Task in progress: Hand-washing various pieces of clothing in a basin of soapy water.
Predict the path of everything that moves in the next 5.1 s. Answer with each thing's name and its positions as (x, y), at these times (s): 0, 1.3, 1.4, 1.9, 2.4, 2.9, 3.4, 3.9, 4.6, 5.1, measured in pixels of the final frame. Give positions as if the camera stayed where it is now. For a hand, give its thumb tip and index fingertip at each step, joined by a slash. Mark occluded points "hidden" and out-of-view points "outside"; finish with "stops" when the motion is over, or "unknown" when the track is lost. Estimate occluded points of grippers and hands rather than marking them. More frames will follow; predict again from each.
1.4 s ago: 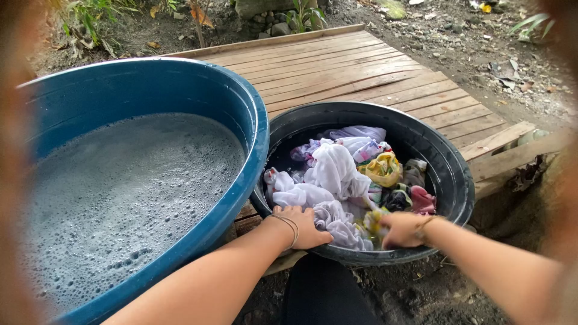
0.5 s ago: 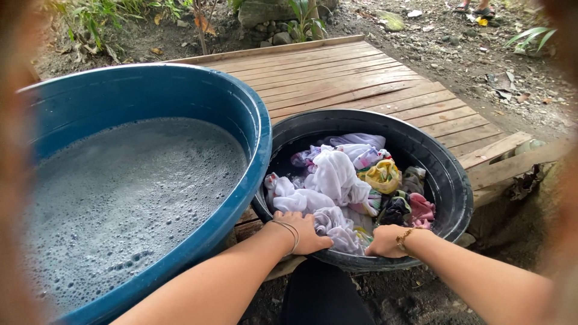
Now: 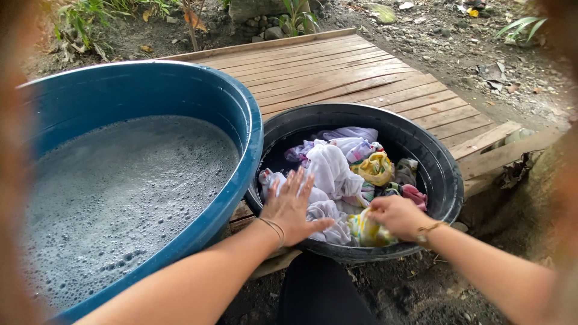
white cloth with yellow and green print: (369, 229) (371, 224) (369, 210) (368, 155) (349, 147) (350, 177) (353, 181) (354, 179) (381, 214) (366, 225)
left hand: (332, 221)/(311, 171) (338, 223)/(315, 172) (341, 225)/(316, 170) (350, 165)/(347, 159) (357, 141)/(336, 136) (353, 163)/(332, 158) (328, 202)/(330, 180) (336, 149)/(333, 162) (319, 229)/(305, 208) (322, 233)/(310, 216)
right hand: (371, 214)/(369, 218) (363, 202)/(365, 207) (365, 179)/(365, 184) (400, 130)/(380, 150) (359, 138)/(334, 151) (351, 149)/(343, 161) (349, 155)/(344, 167) (366, 149)/(371, 173) (389, 219)/(395, 214) (360, 217)/(354, 225)

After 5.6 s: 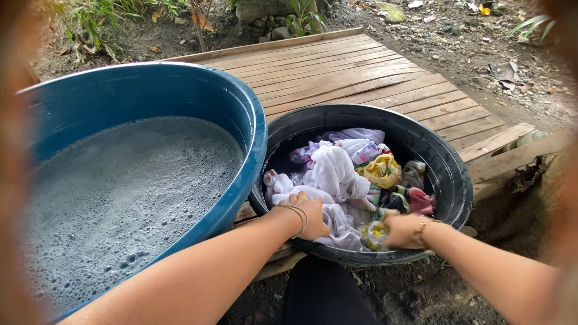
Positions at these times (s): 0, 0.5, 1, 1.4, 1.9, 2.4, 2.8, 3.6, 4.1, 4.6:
large blue plastic basin: (134, 189) (134, 189) (134, 189) (134, 189) (117, 194) (114, 193) (113, 187) (110, 188) (112, 199) (109, 207)
white cloth with yellow and green print: (377, 231) (372, 242) stops
left hand: (326, 232)/(316, 206) (324, 231)/(314, 198) (346, 225)/(331, 179) (328, 237)/(316, 175) (151, 302)/(138, 257) (156, 289)/(134, 265) (136, 243)/(99, 205) (137, 235)/(97, 196) (160, 303)/(140, 271) (157, 297)/(140, 274)
right hand: (385, 247)/(383, 229) (352, 246)/(363, 214) (344, 222)/(359, 174) (338, 224)/(362, 169) (344, 220)/(366, 170) (349, 227)/(370, 178) (355, 229)/(377, 178) (358, 227)/(378, 178) (356, 232)/(375, 182) (361, 235)/(382, 190)

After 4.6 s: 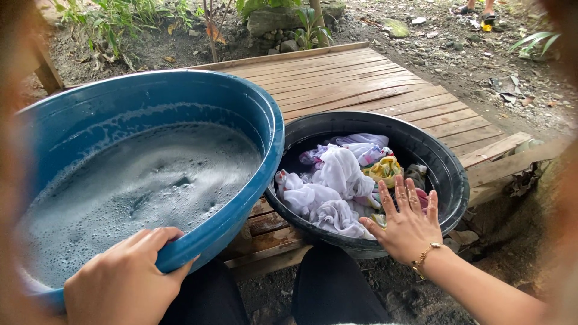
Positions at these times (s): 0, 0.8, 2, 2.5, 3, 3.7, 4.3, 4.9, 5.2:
large blue plastic basin: (149, 185) (181, 164) stops
white cloth with yellow and green print: (378, 222) (378, 222) (365, 222) (365, 222) (375, 152) (376, 151) (364, 173) (378, 144) (368, 172)
left hand: (189, 259)/(175, 241) (345, 202)/(336, 154) (315, 225)/(309, 183) (340, 214)/(353, 158) (359, 189)/(349, 189) (384, 132)/(375, 134) (349, 131)/(347, 148) (352, 124)/(339, 133) (347, 173)/(326, 141)
right hand: (363, 220)/(382, 180) (370, 207)/(381, 175) (370, 240)/(368, 239) (366, 228)/(372, 230) (395, 136)/(376, 145) (372, 141)/(353, 155) (357, 158)/(361, 153) (388, 131)/(386, 154) (409, 212)/(418, 203)

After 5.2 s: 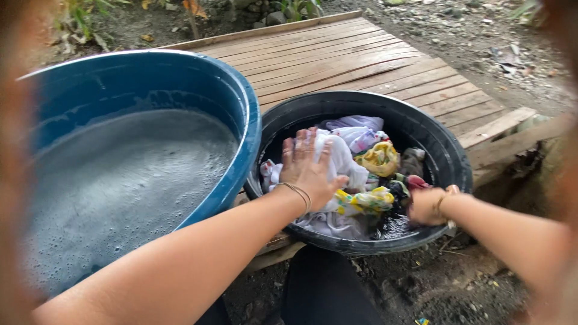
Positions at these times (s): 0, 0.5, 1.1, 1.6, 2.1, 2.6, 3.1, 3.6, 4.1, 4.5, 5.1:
pink cloth: (418, 185) (423, 193) (395, 149) (390, 136) (357, 215) (361, 172) (365, 168) (353, 173) (367, 161) (362, 172) (378, 161)
left hand: (341, 175)/(318, 137) (361, 175)/(349, 126) (384, 203)/(357, 150) (350, 139)/(354, 150) (345, 188)/(334, 183) (373, 214)/(368, 189) (352, 162)/(354, 156) (370, 142)/(343, 130) (374, 135)/(354, 138) (353, 139)/(356, 143) (398, 149)/(389, 146)
right hand: (409, 211)/(419, 200) (402, 229)/(405, 222) (409, 97)/(395, 108) (442, 69)/(433, 78) (373, 235)/(370, 235) (366, 126)/(356, 128) (371, 141)/(348, 162) (366, 165)/(345, 177) (370, 153)/(357, 147) (372, 150)/(344, 154) (368, 131)/(360, 143)

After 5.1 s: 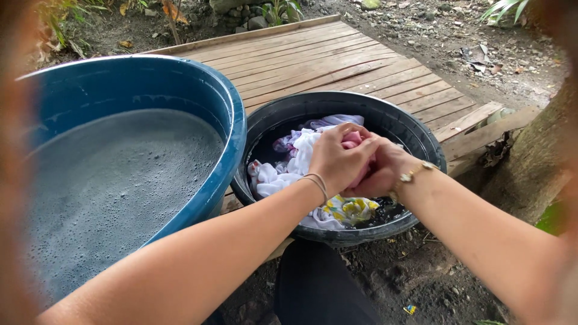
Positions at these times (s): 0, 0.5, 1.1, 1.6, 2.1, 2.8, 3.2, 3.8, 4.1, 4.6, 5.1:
pink cloth: (358, 155) (338, 152) (343, 153) (338, 168) (352, 146) (346, 150) (346, 151) (346, 146) (360, 149) (347, 156) (401, 167)
left hand: (374, 143)/(367, 141) (307, 110)/(331, 131) (330, 158)/(342, 156) (323, 143)/(336, 148) (339, 95)/(349, 118) (348, 140)/(355, 145) (350, 148)/(352, 151) (320, 100)/(330, 122) (373, 96)/(361, 124) (334, 139)/(346, 144) (345, 160)/(324, 145)
right hand: (347, 128)/(339, 139) (341, 128)/(339, 140) (330, 153)/(345, 157) (332, 151)/(345, 151) (359, 116)/(347, 129) (336, 137)/(351, 146) (337, 144)/(349, 152) (351, 116)/(343, 129) (365, 116)/(341, 131) (339, 135)/(352, 140) (394, 169)/(411, 161)

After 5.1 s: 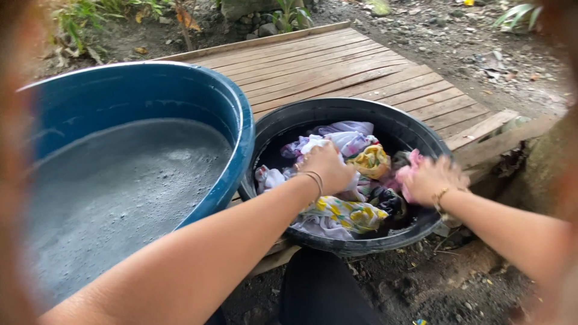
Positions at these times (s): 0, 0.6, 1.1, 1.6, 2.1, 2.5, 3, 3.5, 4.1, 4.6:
pink cloth: (411, 175) (406, 196) (387, 148) (380, 142) (377, 137) (362, 180) (372, 189) (362, 208) (376, 124) (371, 155)
left hand: (353, 167)/(332, 152) (342, 193)/(334, 191) (365, 201)/(345, 162) (349, 148)/(357, 149) (411, 130)/(384, 136) (367, 120)/(369, 149) (348, 209)/(328, 177) (342, 227)/(329, 200) (339, 127)/(346, 135) (368, 123)/(361, 130)
right hand: (404, 177)/(422, 169) (386, 233)/(389, 230) (400, 100)/(391, 97) (425, 120)/(408, 121) (369, 119)/(357, 135) (387, 126)/(383, 141) (400, 181)/(408, 176) (373, 222)/(369, 228) (426, 107)/(406, 117) (381, 127)/(358, 127)

